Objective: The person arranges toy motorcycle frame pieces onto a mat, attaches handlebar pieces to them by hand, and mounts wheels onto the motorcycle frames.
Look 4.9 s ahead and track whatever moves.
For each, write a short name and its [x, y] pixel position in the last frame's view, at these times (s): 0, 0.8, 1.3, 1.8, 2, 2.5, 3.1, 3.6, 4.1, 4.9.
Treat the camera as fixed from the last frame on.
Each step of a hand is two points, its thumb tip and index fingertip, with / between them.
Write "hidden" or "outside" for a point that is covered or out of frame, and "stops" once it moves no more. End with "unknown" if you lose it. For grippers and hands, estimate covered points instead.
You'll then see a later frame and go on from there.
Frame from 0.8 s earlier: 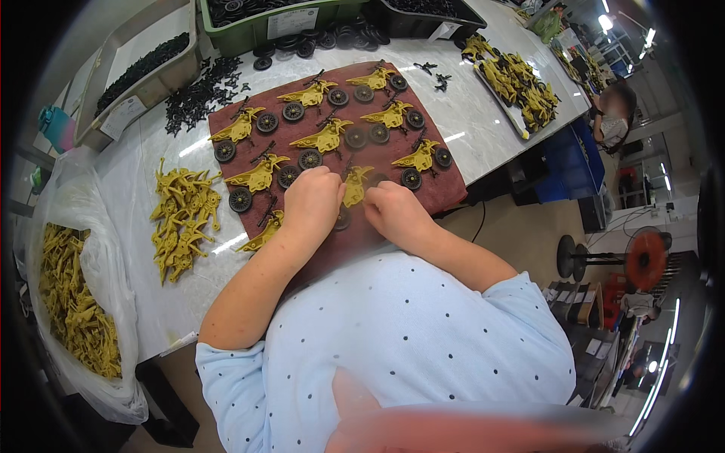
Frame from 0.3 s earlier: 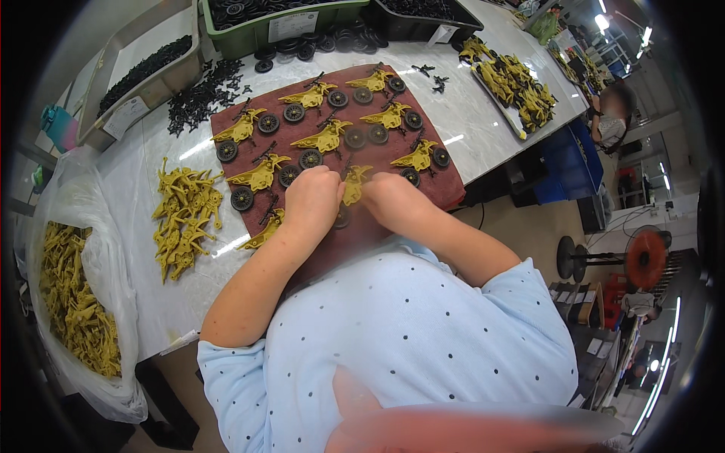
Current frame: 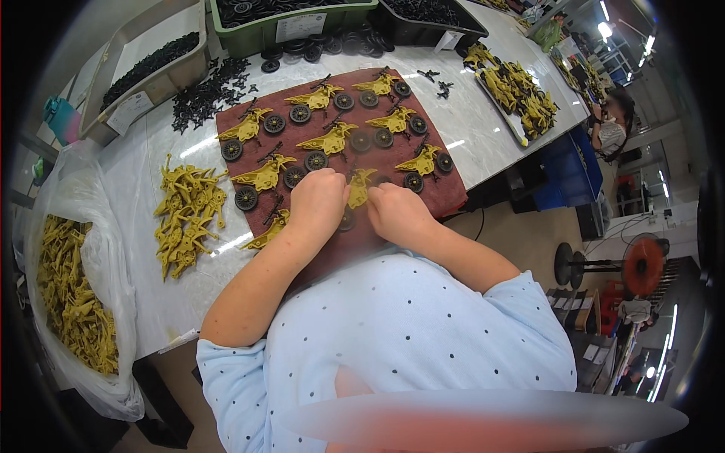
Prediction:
left hand: [346, 189]/[339, 190] [331, 170]/[339, 148] [316, 200]/[319, 168] [262, 235]/[257, 227] [262, 233]/[258, 226] [264, 233]/[262, 226] stops
right hand: [371, 204]/[375, 206] [376, 168]/[364, 150] [329, 204]/[323, 188] [315, 231]/[308, 229] [306, 230]/[304, 224] [304, 255]/[304, 246] [316, 257]/[313, 248] [307, 245]/[306, 239] [302, 242]/[308, 236] [300, 237]/[312, 240]

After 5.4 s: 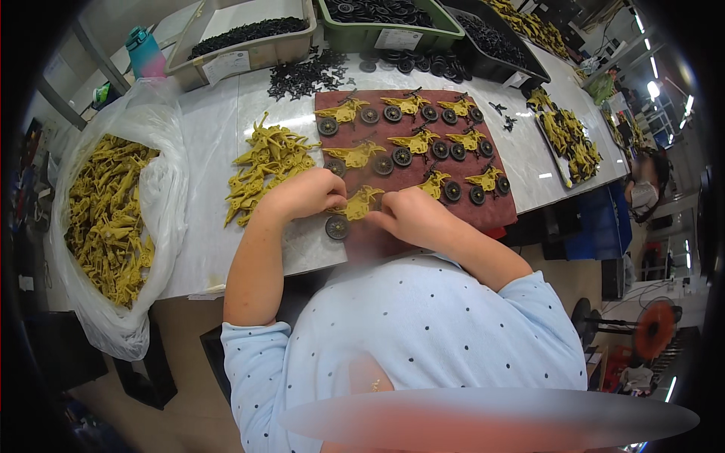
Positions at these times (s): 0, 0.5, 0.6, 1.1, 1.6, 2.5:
bunch of yellow plastic frame pieces: [273, 155] [273, 155] [273, 155] [277, 156] [259, 156] [333, 99]
left hand: [340, 205]/[340, 202] [335, 242]/[337, 219] [335, 244]/[337, 219] [279, 167]/[258, 118] [262, 162]/[233, 127] [319, 113]/[322, 87]
right hand: [371, 219]/[391, 217] [409, 187]/[417, 187] [412, 181]/[419, 181] [353, 129]/[348, 127] [244, 129]/[250, 132] [335, 93]/[334, 89]

